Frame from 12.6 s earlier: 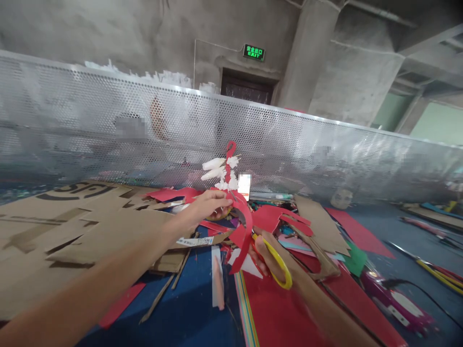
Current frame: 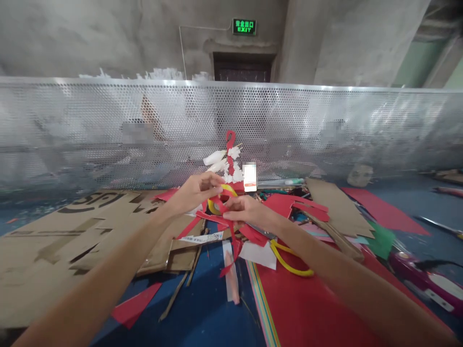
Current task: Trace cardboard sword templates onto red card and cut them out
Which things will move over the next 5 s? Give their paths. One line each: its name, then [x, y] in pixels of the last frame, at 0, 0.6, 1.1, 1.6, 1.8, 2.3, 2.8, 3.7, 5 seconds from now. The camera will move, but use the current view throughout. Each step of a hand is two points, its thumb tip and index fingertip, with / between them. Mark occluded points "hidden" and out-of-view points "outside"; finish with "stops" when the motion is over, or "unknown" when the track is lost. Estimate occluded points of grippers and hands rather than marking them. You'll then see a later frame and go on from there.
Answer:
red card sword cutout: [232, 236] [230, 202] [207, 234] [205, 235] [204, 229] [220, 208] [235, 198] [239, 201] [227, 202]
brown cardboard sword template with white label: [203, 238] [203, 238] [203, 238] [203, 238] [203, 236] [219, 213] [230, 204] [233, 207] [224, 210]
left hand: [225, 187]/[224, 183] [215, 214]/[213, 214] [193, 241]/[198, 236] [183, 247]/[184, 237] [180, 241]/[182, 233] [195, 217]/[202, 212] [209, 208]/[218, 201] [214, 211]/[222, 201] [200, 211]/[210, 200]
right hand: [223, 213]/[224, 212] [242, 189]/[242, 190] [237, 224]/[237, 226] [238, 225]/[237, 224] [238, 221]/[236, 222] [247, 199]/[243, 197] [258, 191]/[253, 188] [262, 193]/[259, 192] [254, 195]/[251, 194]

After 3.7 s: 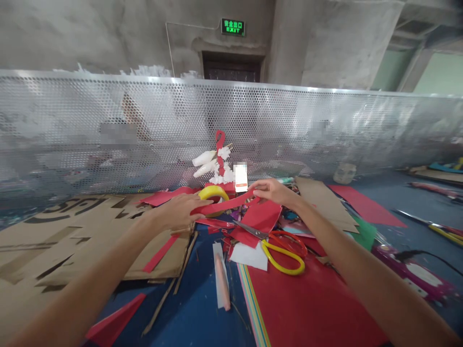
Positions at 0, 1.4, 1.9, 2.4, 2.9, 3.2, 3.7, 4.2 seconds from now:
red card sword cutout: [226, 204] [210, 207] [197, 245] [211, 243] stops
brown cardboard sword template with white label: [223, 209] [212, 213] [222, 239] [202, 245] stops
red card scrap: hidden hidden hidden hidden hidden [216, 225] [215, 211] [212, 204]
left hand: [204, 215]/[212, 204] [188, 215]/[199, 203] [166, 238]/[174, 234] [216, 228]/[225, 223] [214, 226]/[222, 219] [211, 222]/[217, 222] [206, 211]/[206, 214] [208, 204]/[208, 206]
right hand: [252, 194]/[249, 193] [244, 196]/[241, 195] [236, 218]/[235, 215] [242, 230]/[235, 220] [245, 228]/[235, 217] [254, 228]/[243, 213] [251, 228]/[241, 214] [247, 223]/[239, 218]

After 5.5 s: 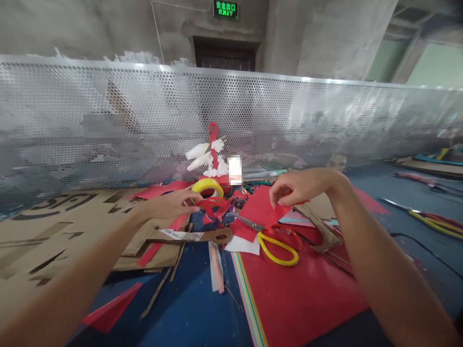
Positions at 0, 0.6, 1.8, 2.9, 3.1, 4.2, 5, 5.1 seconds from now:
red card sword cutout: [206, 205] [215, 209] [183, 238] [185, 239] [185, 239] [224, 219] stops
brown cardboard sword template with white label: [197, 235] [197, 235] [192, 242] hidden hidden [226, 225] stops
left hand: [201, 204]/[203, 201] [205, 196]/[214, 193] [174, 230]/[176, 229] [198, 229]/[196, 230] [194, 223]/[194, 225] [201, 226]/[215, 216] [199, 221]/[212, 217] [198, 222]/[211, 216]
right hand: [283, 207]/[277, 211] [265, 208]/[261, 204] [226, 231]/[225, 231] [220, 234]/[221, 234] [221, 234]/[222, 233] [249, 215]/[250, 216] [250, 213]/[251, 215] [253, 216]/[251, 216]

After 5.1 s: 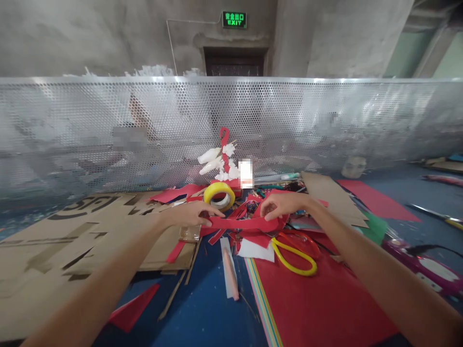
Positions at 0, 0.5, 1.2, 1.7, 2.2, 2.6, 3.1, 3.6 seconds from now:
red card sword cutout: [239, 224] [239, 225] [233, 212] hidden hidden hidden hidden hidden
brown cardboard sword template with white label: [237, 230] [238, 231] [243, 224] [248, 216] [252, 218] [235, 220] [225, 236] [224, 236]
left hand: [211, 225]/[224, 219] [214, 218]/[224, 220] [211, 209]/[217, 209] [221, 210]/[235, 215] [216, 213]/[234, 210] [222, 213]/[232, 207] [218, 240]/[211, 241] [197, 240]/[195, 241]
right hand: [266, 220]/[264, 220] [268, 221]/[263, 220] [264, 214]/[257, 212] [239, 208]/[238, 221] [236, 211]/[233, 215] [237, 221]/[240, 225] [231, 240]/[239, 242] [251, 238]/[251, 238]

